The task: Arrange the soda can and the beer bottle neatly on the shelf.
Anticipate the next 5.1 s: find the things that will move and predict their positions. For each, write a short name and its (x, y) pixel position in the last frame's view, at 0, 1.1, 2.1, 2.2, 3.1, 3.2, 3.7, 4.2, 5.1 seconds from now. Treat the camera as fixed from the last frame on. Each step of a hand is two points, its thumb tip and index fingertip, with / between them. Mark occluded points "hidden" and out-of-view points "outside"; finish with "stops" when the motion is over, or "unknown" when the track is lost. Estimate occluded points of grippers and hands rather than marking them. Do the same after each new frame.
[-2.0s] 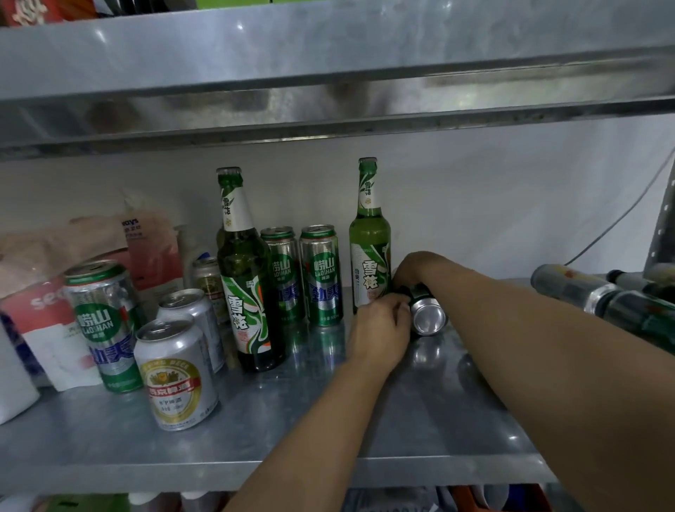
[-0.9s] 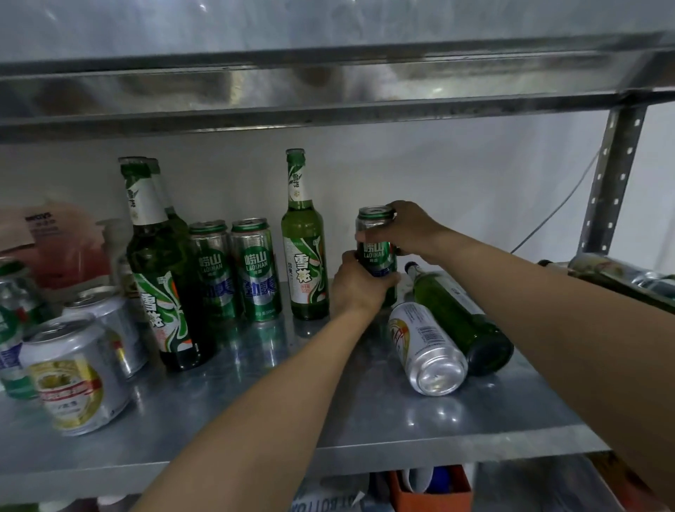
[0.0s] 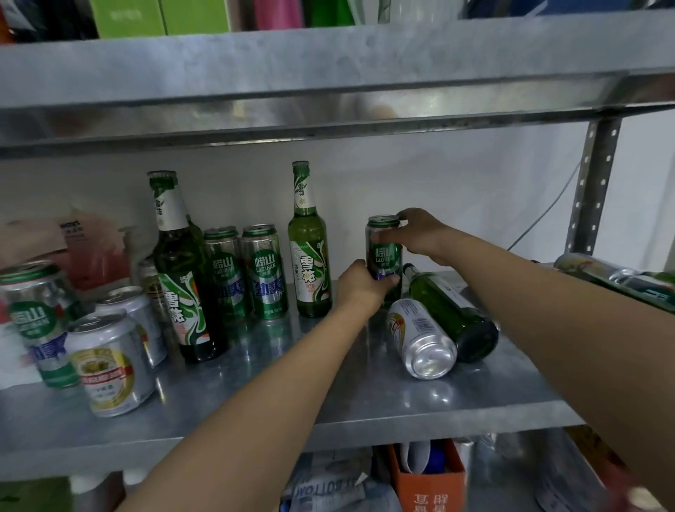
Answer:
short silver and gold can: (420, 338) (420, 338) (206, 335) (199, 340) (197, 345) stops
green Snow beer bottle: (449, 315) (449, 315) (449, 315) (449, 315) (449, 315) (449, 315) (449, 315) (447, 317) (443, 287)
left hand: (397, 274)/(375, 272) (358, 308)/(341, 326) (201, 367)/(170, 326) (197, 376)/(161, 331) (208, 381)/(180, 340) (228, 375)/(209, 334) (408, 320)/(399, 295) (418, 319)/(422, 314) (470, 275)/(447, 252)
right hand: (371, 233)/(385, 228) (368, 291)/(374, 293) (182, 368)/(207, 322) (178, 369)/(197, 326) (194, 348)/(219, 310) (227, 332)/(257, 297) (441, 268)/(465, 254) (411, 298)/(431, 292) (455, 295)/(440, 275)

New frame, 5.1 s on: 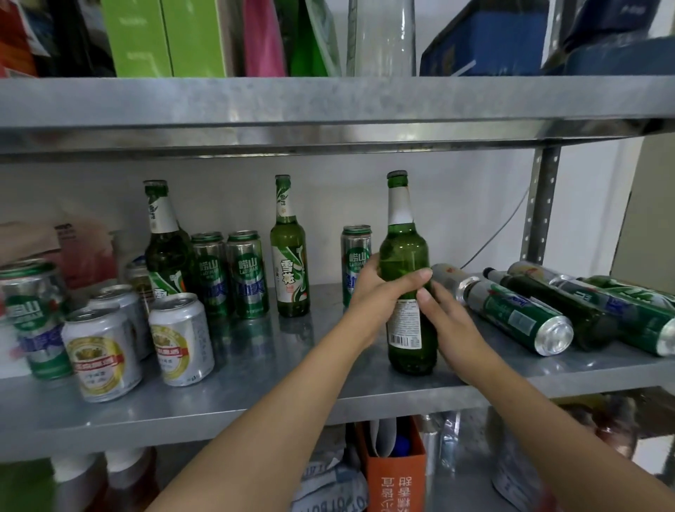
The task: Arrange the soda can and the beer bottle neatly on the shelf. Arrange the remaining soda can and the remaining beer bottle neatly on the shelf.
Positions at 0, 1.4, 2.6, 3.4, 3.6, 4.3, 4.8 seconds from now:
green Snow beer bottle: (406, 285) (324, 259) (328, 255) stops
left hand: (428, 274)/(411, 256) (333, 300)/(310, 280) (336, 301)/(307, 293) (327, 301)/(323, 301) (328, 302)/(323, 301) (419, 283)/(418, 276) (451, 291)/(443, 291)
right hand: (416, 292)/(405, 276) (327, 315)/(337, 308) (349, 304)/(341, 297) (348, 307)/(333, 303) (349, 308)/(334, 303) (435, 257)/(428, 257) (436, 273)/(443, 274)

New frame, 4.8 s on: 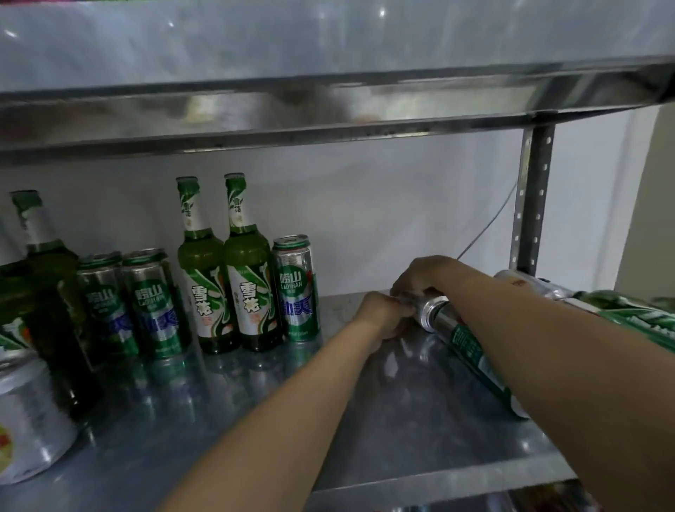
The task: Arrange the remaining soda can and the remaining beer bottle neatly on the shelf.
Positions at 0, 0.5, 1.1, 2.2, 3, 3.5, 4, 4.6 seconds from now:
short silver and gold can: (422, 307) (405, 271) (407, 289) stops
tall green Laoshan can: (475, 357) (475, 357) (475, 357) (475, 357) (456, 352) (353, 304) (342, 283) (340, 288)
left hand: (413, 312)/(405, 311) (431, 290)/(396, 283) (418, 303)/(397, 276) (447, 329)/(420, 317) (463, 370)/(445, 350) (376, 352)/(345, 323) (342, 329)/(337, 313) (332, 333)/(337, 312)
right hand: (395, 290)/(404, 291) (376, 268)/(399, 263) (384, 271)/(408, 271) (426, 273)/(460, 262) (416, 333)/(441, 325) (336, 325)/(361, 287) (334, 311)/(352, 282) (336, 319)/(358, 288)

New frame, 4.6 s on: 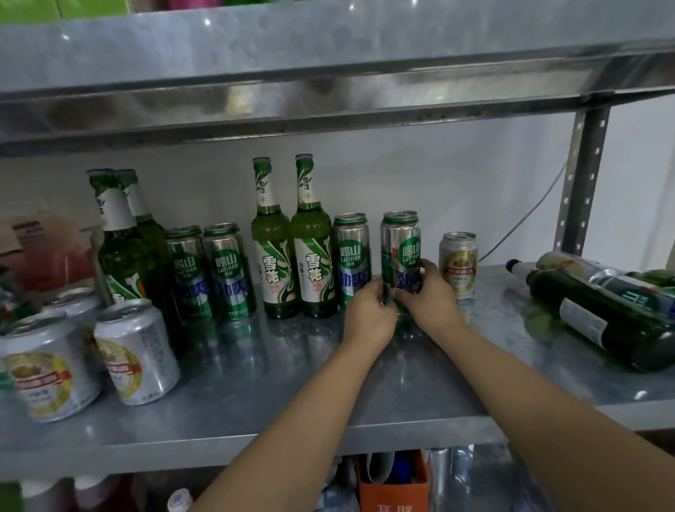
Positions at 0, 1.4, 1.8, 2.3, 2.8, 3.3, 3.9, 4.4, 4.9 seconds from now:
short silver and gold can: (459, 265) (459, 265) (459, 265) (459, 265) (457, 264) (446, 263) (432, 269) stops
green Snow beer bottle: (596, 316) (596, 316) (596, 316) (596, 316) (596, 316) (596, 316) (596, 316) (596, 316) (580, 315)
left hand: (389, 302)/(392, 284) (363, 247)/(376, 184) (370, 238)/(361, 216) (416, 229)/(405, 177) (419, 279)/(424, 284) (409, 283)/(418, 286) (410, 284)/(418, 289) (458, 279)/(468, 282) (551, 304)/(554, 305)
right hand: (390, 292)/(409, 264) (387, 293)/(401, 267) (380, 295)/(401, 266) (386, 287)/(416, 261) (431, 263)/(482, 239) (428, 277)/(454, 262) (415, 288)/(438, 266) (512, 242)/(531, 227) (586, 279)/(584, 282)

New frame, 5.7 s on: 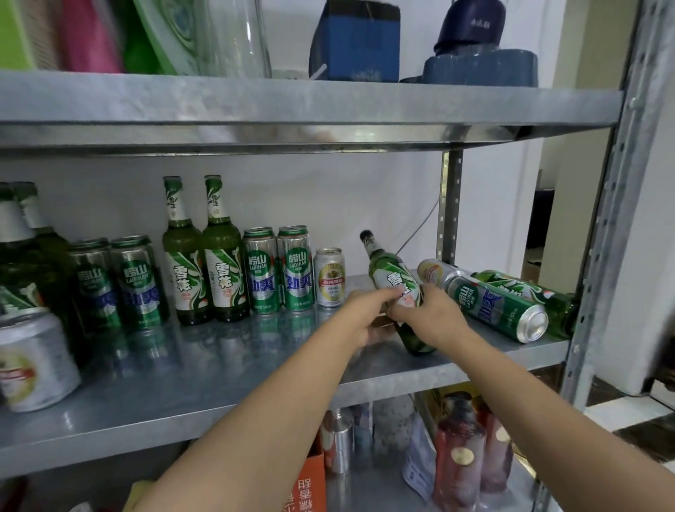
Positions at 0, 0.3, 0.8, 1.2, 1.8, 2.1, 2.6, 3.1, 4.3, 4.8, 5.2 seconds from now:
short silver and gold can: (34, 360) (34, 360) (34, 360) (34, 360) (34, 360) (34, 360) (34, 360) (34, 360) (239, 300) (355, 277) (375, 260)
green Snow beer bottle: (400, 295) (357, 279) (221, 277) (177, 270) (176, 272) (175, 270) (176, 270) (170, 271) stops
left hand: (406, 293)/(404, 299) (386, 303)/(365, 287) (246, 319)/(216, 290) (201, 308)/(173, 292) (191, 317)/(167, 298) (188, 317)/(167, 297) (187, 318)/(166, 298) (20, 394)/(30, 344) (249, 333)/(227, 300) (354, 304)/(342, 279) (363, 298)/(366, 262)
right hand: (388, 309)/(402, 304) (354, 320)/(365, 295) (219, 344)/(227, 316) (191, 325)/(197, 304) (183, 335)/(190, 307) (180, 336)/(191, 304) (181, 337)/(192, 305) (93, 344)/(115, 316) (211, 326)/(236, 290) (338, 292)/(355, 275) (361, 268)/(375, 256)

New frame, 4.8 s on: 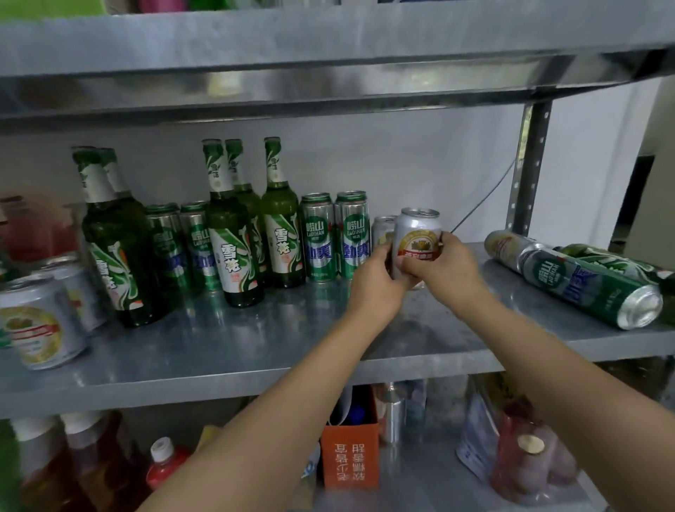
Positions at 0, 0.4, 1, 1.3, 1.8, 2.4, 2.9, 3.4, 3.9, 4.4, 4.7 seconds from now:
short silver and gold can: (417, 246) (437, 228) (423, 243) (424, 242) (422, 243) (422, 240) (422, 240) (422, 240) (422, 240) (422, 240) hidden
tall green Laoshan can: (591, 287) (591, 287) (591, 287) (591, 287) (591, 287) (591, 287) (571, 279) (553, 272) (545, 280) (470, 238) (411, 238)
left hand: (416, 275)/(402, 248) (423, 270)/(427, 230) (423, 280)/(429, 257) (420, 277)/(418, 252) (420, 276)/(414, 249) (394, 265)/(399, 239) (529, 275)/(537, 249) (510, 290)/(508, 261) (500, 283)/(492, 268) (497, 275)/(473, 256) (426, 283)/(400, 254)
right hand: (398, 262)/(417, 244) (422, 237)/(438, 224) (415, 252)/(425, 242) (415, 256)/(426, 243) (416, 257)/(425, 243) (395, 248)/(406, 227) (543, 243)/(552, 224) (551, 271)/(558, 254) (527, 281)/(539, 267) (466, 243)/(464, 223) (393, 272)/(407, 249)

